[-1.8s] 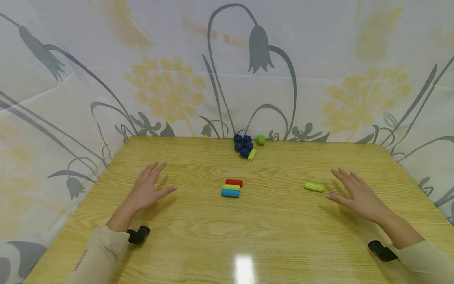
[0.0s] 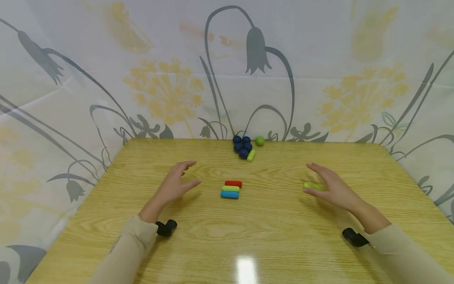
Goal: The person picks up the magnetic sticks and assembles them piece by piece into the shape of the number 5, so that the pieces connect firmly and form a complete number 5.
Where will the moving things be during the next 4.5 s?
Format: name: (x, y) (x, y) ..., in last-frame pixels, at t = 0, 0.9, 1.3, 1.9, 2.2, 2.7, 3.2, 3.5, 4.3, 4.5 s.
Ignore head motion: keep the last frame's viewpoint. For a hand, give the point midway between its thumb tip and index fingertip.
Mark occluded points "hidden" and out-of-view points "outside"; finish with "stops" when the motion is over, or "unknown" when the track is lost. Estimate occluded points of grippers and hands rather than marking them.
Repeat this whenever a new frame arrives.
red magnetic stick: (233, 184) (233, 184) (233, 184) (233, 184) (233, 184) (235, 184) (235, 183) (234, 180) (243, 190) (247, 194)
left hand: (202, 171) (215, 173) (220, 172) (229, 176) (234, 176) (236, 181) (235, 180) (235, 178) (244, 188) (248, 193)
right hand: (307, 177) (296, 172) (291, 169) (283, 167) (279, 166) (275, 165) (271, 162) (268, 161) (261, 155) (260, 153)

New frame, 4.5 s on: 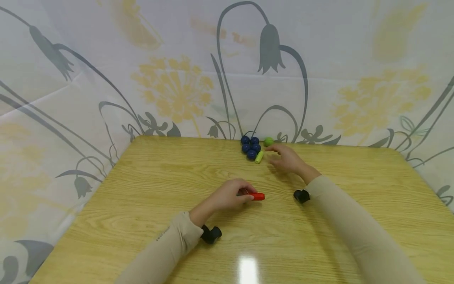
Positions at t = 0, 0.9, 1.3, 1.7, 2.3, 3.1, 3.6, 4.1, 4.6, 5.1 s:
red magnetic stick: (256, 196) (268, 216) stops
dark blue magnetic ball: (256, 148) (255, 146) (256, 146) (256, 147) (255, 146) (261, 152) (267, 162) (271, 176) (276, 194) (281, 207)
left hand: (257, 196) (269, 214) stops
right hand: (269, 155) (258, 147) (257, 146) (257, 147) (257, 146) (262, 152) (268, 164) (273, 178) (277, 195) (282, 208)

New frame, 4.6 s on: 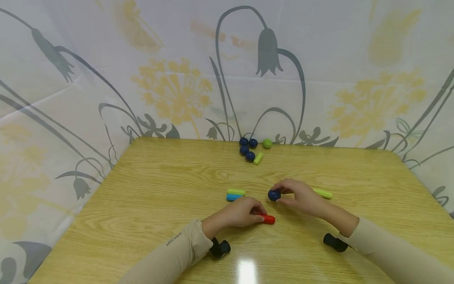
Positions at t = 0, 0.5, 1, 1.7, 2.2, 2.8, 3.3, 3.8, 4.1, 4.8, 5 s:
dark blue magnetic ball: (274, 195) (280, 208) (280, 212) stops
left hand: (267, 217) (267, 216) (265, 212) (264, 203) (256, 188) (244, 170) (241, 160) (244, 155) (246, 153) (252, 158) (249, 160)
right hand: (276, 196) (280, 209) (280, 213) stops

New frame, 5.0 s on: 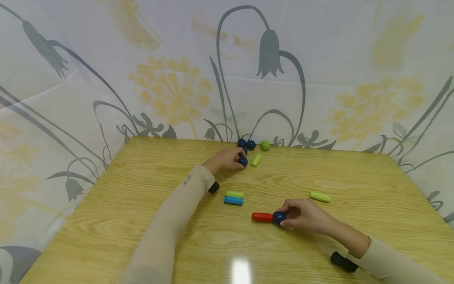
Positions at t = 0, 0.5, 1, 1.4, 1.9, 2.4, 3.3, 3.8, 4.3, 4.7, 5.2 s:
dark blue magnetic ball: (242, 162) (237, 166) (237, 167) (240, 180) (243, 194) (243, 208) (246, 216) stops
left hand: (247, 161) (240, 164) (240, 167) (242, 179) (245, 194) (245, 209) (246, 213) (237, 193) (235, 191) (236, 191) (235, 187)

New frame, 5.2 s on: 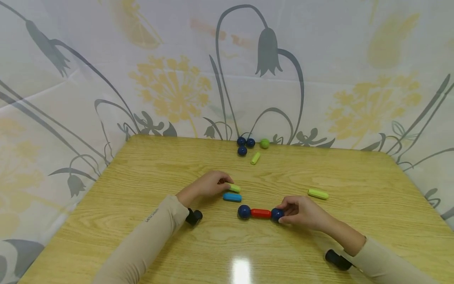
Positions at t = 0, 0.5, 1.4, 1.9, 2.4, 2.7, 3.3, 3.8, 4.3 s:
yellow-green magnetic stick: (233, 188) (228, 180) (225, 200) (231, 215) (236, 221) (238, 225) (243, 228) stops
left hand: (234, 185) (229, 177) (228, 195) (234, 209) (240, 212) (242, 212) (248, 213) stops

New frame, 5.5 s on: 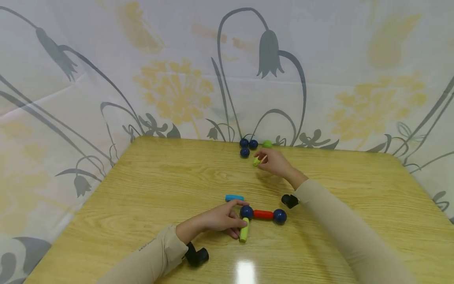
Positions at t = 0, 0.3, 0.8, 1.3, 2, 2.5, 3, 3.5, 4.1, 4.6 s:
dark blue magnetic ball: (245, 152) (245, 152) (245, 153) (247, 164) (247, 171) (248, 181) (253, 190) (260, 200) (260, 216) (255, 235)
right hand: (258, 162) (254, 158) (248, 155) (248, 164) (248, 172) (248, 181) (254, 191) (260, 200) (259, 217) (256, 235)

